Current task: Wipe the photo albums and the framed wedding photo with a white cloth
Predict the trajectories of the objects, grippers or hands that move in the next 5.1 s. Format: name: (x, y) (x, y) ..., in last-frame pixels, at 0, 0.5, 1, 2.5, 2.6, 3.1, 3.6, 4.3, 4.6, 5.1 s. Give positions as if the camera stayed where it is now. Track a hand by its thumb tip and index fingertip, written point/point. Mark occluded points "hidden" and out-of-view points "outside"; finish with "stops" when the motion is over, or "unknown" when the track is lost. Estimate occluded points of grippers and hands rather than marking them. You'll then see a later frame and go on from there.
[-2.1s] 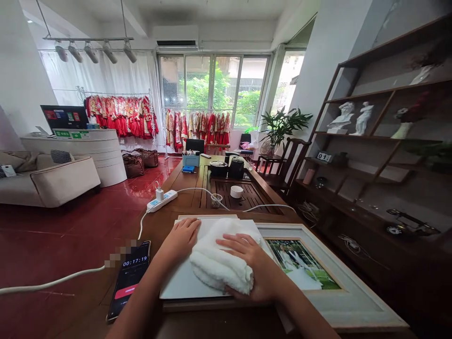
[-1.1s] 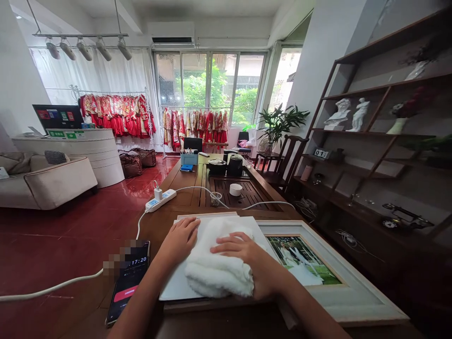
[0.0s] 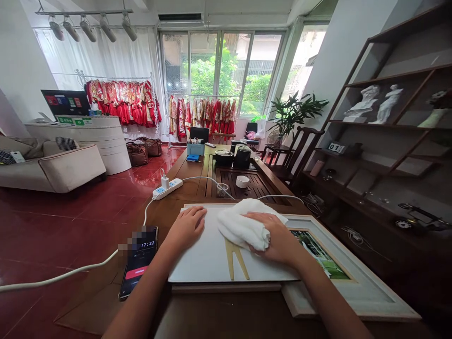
white cloth: (246, 224) (225, 252) (251, 221) (256, 241) (258, 236) (258, 229) (263, 246) (264, 244) (267, 252) (255, 228)
right hand: (251, 247)/(242, 218) (243, 290)/(216, 254) (254, 242)/(244, 216) (262, 260)/(262, 250) (259, 253)/(255, 239) (248, 253)/(246, 218) (252, 265)/(248, 228) (254, 267)/(248, 232) (259, 270)/(250, 232) (244, 242)/(242, 214)

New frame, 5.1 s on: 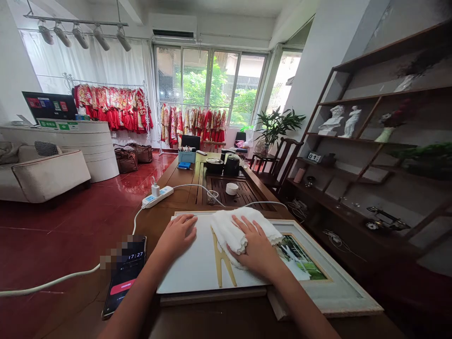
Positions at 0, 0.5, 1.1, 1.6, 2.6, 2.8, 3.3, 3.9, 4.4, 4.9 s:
white cloth: (242, 234) (254, 255) (244, 233) (255, 257) (247, 241) (252, 251) (238, 226) (246, 247) (242, 232) (245, 245)
right hand: (231, 248)/(230, 221) (242, 277)/(236, 240) (231, 249)/(231, 221) (245, 280)/(237, 240) (243, 263)/(233, 229) (248, 277)/(236, 237) (231, 241)/(225, 216) (243, 264)/(231, 232) (238, 251)/(229, 222) (245, 263)/(231, 231)

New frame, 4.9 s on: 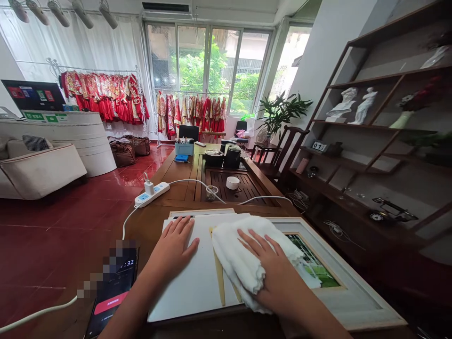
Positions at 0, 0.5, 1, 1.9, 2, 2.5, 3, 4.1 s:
white cloth: (251, 256) (245, 238) (249, 252) (250, 248) (246, 239) (225, 243) (227, 245) (243, 233)
right hand: (250, 278)/(233, 239) (240, 259)/(230, 226) (246, 272)/(232, 235) (243, 270)/(235, 230) (238, 256)/(232, 221) (228, 270)/(209, 236) (232, 269)/(214, 236) (242, 250)/(231, 221)

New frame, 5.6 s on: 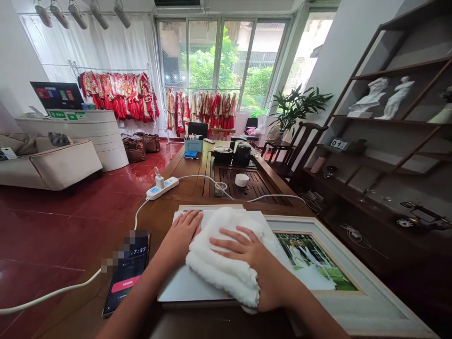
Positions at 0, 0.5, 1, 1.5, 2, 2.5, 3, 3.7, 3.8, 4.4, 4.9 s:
white cloth: (230, 254) (258, 227) (232, 258) (256, 229) (232, 247) (254, 231) (235, 245) (233, 250) (229, 262) (254, 234) (239, 244)
right hand: (240, 299)/(209, 252) (253, 241)/(247, 212) (248, 306)/(212, 263) (252, 246)/(243, 215) (237, 279)/(216, 235) (250, 248)/(240, 217) (240, 270)/(221, 232) (237, 287)/(212, 242) (238, 303)/(208, 252) (251, 251)/(239, 220) (243, 271)/(225, 233)

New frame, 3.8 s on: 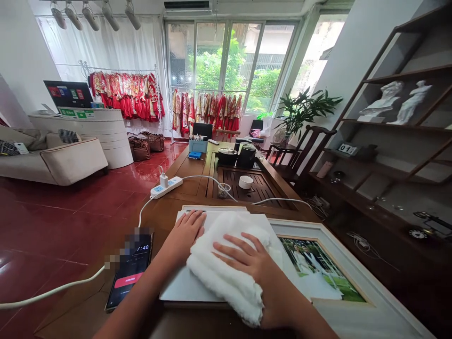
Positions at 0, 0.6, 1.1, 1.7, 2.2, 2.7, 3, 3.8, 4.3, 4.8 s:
white cloth: (233, 264) (258, 237) (242, 246) (235, 258) (260, 235) (232, 258) (249, 241) (237, 253) (258, 237) (243, 248)
right hand: (240, 306)/(212, 253) (255, 254)/(243, 222) (247, 273)/(229, 234) (244, 300)/(215, 250) (257, 251)/(247, 221) (237, 294)/(214, 246) (249, 260)/(236, 228) (240, 285)/(221, 240) (253, 257)/(244, 222) (247, 275)/(230, 235)

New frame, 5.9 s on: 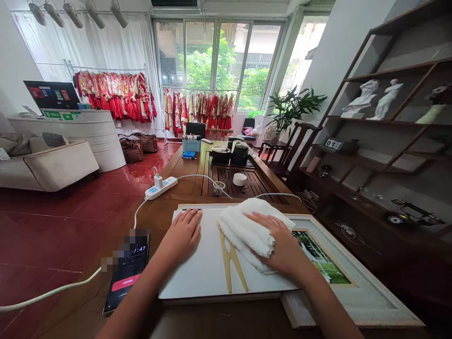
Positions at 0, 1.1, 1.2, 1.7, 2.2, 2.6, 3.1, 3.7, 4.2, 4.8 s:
white cloth: (253, 230) (256, 229) (250, 231) (232, 244) (254, 229) (232, 244) (250, 232) (250, 234) (230, 252) (247, 234)
right hand: (251, 248)/(243, 218) (249, 245)/(244, 216) (243, 252)/(237, 219) (239, 278)/(218, 237) (249, 250)/(241, 219) (239, 279)/(218, 240) (249, 253)/(238, 220) (250, 251)/(239, 220) (237, 292)/(213, 250) (247, 256)/(235, 223)

